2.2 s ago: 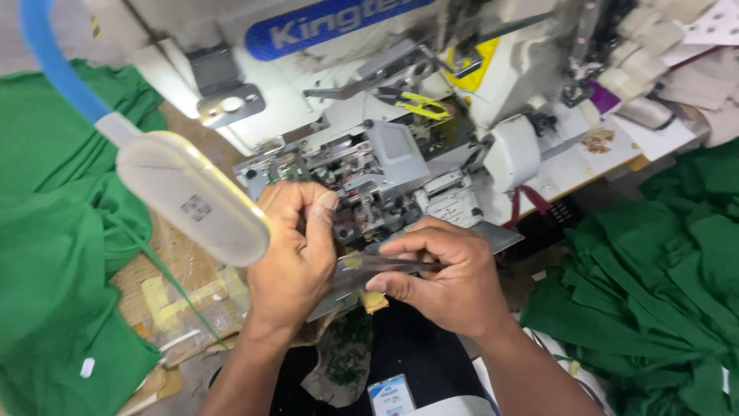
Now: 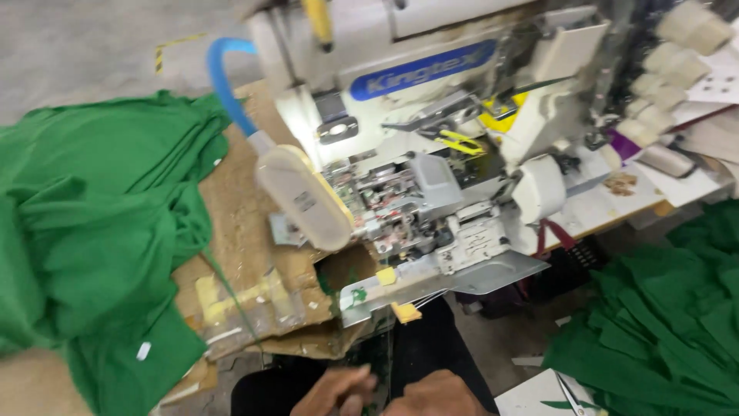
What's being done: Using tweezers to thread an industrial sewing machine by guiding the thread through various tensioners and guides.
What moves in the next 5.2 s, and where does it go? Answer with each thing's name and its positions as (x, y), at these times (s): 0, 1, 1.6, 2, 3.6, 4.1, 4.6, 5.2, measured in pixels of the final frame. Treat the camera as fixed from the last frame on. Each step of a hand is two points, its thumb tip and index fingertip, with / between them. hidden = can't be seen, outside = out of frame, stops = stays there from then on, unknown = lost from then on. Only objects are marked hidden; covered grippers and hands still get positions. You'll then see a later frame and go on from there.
metal tweezers: hidden (457, 304) (443, 380) (437, 304) (492, 412) (469, 342) (451, 286) (463, 279)
green sewing thread: (389, 352) (417, 349) (391, 318) (377, 301) hidden (385, 261) (386, 281) (392, 324)
left hand: (359, 392)/(372, 365) (350, 413)/outside (349, 319)/(361, 323) unknown
right hand: outside (414, 315)/(395, 301) (393, 368)/(388, 338) (398, 317)/(376, 309) (447, 388)/(423, 381) (418, 318)/(401, 317) (402, 296)/(383, 306) (407, 304)/(411, 304)

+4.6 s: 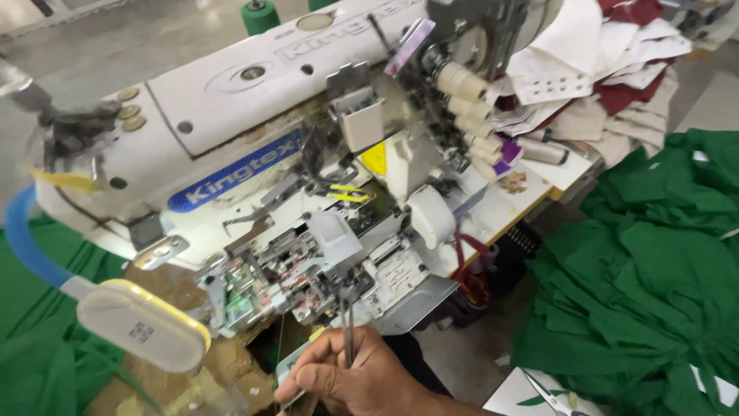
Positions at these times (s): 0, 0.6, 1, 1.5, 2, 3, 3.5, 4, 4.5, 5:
metal tweezers: (349, 335) (365, 322) (372, 320) (324, 341) (328, 381) (318, 356) (311, 245) stops
green sewing thread: (281, 352) (300, 393) (293, 382) (271, 388) (285, 394) (285, 372) hidden hidden hidden hidden
right hand: (298, 363)/(284, 379) (315, 365)/(323, 362) (317, 358)/(323, 347) (353, 366)/(336, 324) (340, 383)/(329, 363) (334, 345)/(326, 345) (329, 231)/(322, 243) (323, 225)/(316, 239) (330, 236)/(324, 236) (324, 233)/(325, 237)

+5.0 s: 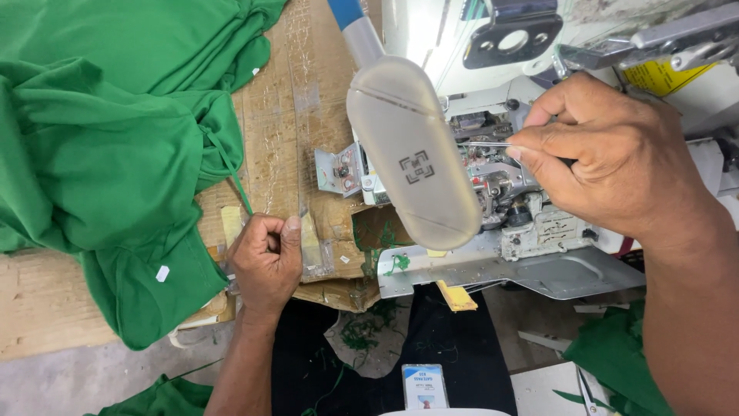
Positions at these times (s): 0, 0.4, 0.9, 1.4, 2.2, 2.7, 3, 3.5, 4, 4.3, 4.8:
metal tweezers: (497, 144) (498, 146) (502, 145) (503, 150) (500, 161) (502, 143) stops
left hand: (293, 221)/(285, 241) (293, 222)/(286, 240) (294, 222)/(286, 242) (316, 213)/(299, 203) (442, 194)/(447, 167) (271, 185)/(268, 171) (282, 193)/(274, 184) stops
right hand: (522, 144)/(522, 150) (521, 141)/(523, 148) (521, 140)/(523, 152) (520, 148)/(522, 146) (522, 160)/(523, 148) (517, 140)/(530, 140) (521, 137)/(525, 141) (519, 137)/(532, 137) (517, 141)/(529, 132) stops

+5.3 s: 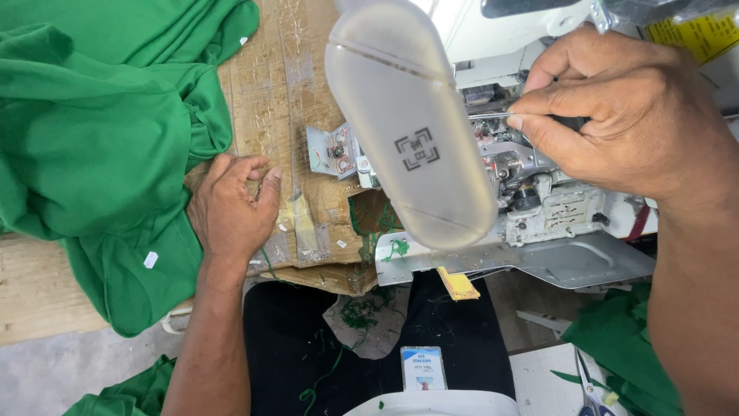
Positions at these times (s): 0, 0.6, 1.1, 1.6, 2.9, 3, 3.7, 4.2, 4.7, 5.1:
metal tweezers: (506, 116) (518, 121) (516, 118) (514, 119) (526, 124) (527, 122) (538, 125) stops
right hand: (519, 109)/(539, 101) (521, 122)/(527, 108) (523, 118)/(526, 108) (520, 109)/(530, 116) (522, 114)/(523, 115) (522, 116)/(524, 111) (522, 113)/(529, 117) (521, 110)/(521, 115) stops

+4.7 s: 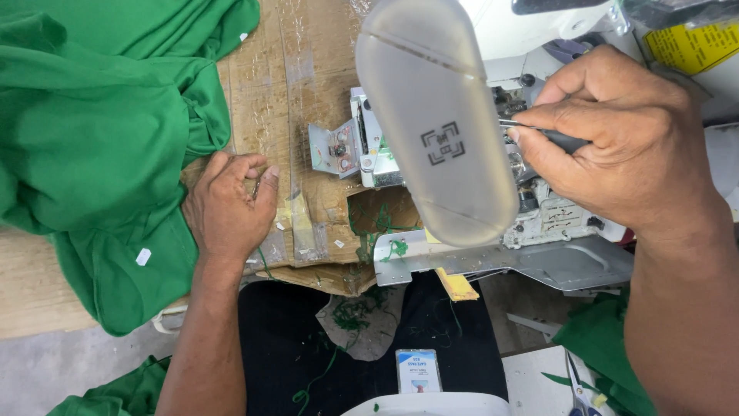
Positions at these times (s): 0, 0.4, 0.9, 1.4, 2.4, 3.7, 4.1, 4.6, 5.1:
metal tweezers: (531, 128) (535, 131) (541, 133) (537, 118) (428, 142) (516, 128) (418, 149) (412, 236) (403, 356)
left hand: (274, 171)/(266, 165) (273, 171)/(266, 166) (274, 171)/(266, 166) (273, 171)/(265, 165) (270, 173)/(264, 166) (269, 176)/(264, 167) (270, 175)/(264, 167) (267, 174)/(263, 166) (419, 219)/(420, 212)
right hand: (522, 117)/(523, 114) (524, 113)/(523, 117) (527, 113)/(523, 123) (516, 113)/(527, 96) (486, 117)/(495, 130) (456, 118)/(476, 116) (460, 121)/(472, 128) (481, 163)/(533, 193) (394, 311)/(399, 307)

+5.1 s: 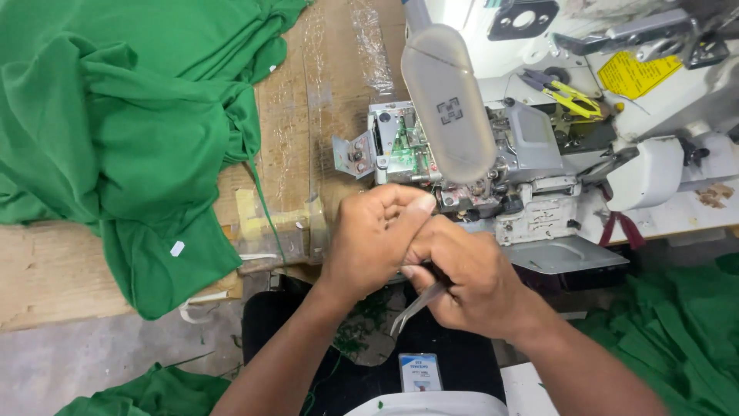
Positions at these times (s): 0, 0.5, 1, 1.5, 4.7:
metal tweezers: (418, 305) (482, 271) (506, 309) (505, 193) hidden
green sewing thread: (430, 214) (454, 248) (460, 265) (427, 220) (454, 190)
left hand: (428, 206)/(427, 202) (451, 270)/(461, 267) (456, 263)/(473, 241) (428, 237)/(428, 226) (443, 188)/(451, 208)
right hand: (411, 267)/(414, 269) (459, 236)/(455, 220) (478, 279)/(471, 269) (445, 199)/(435, 207) unknown

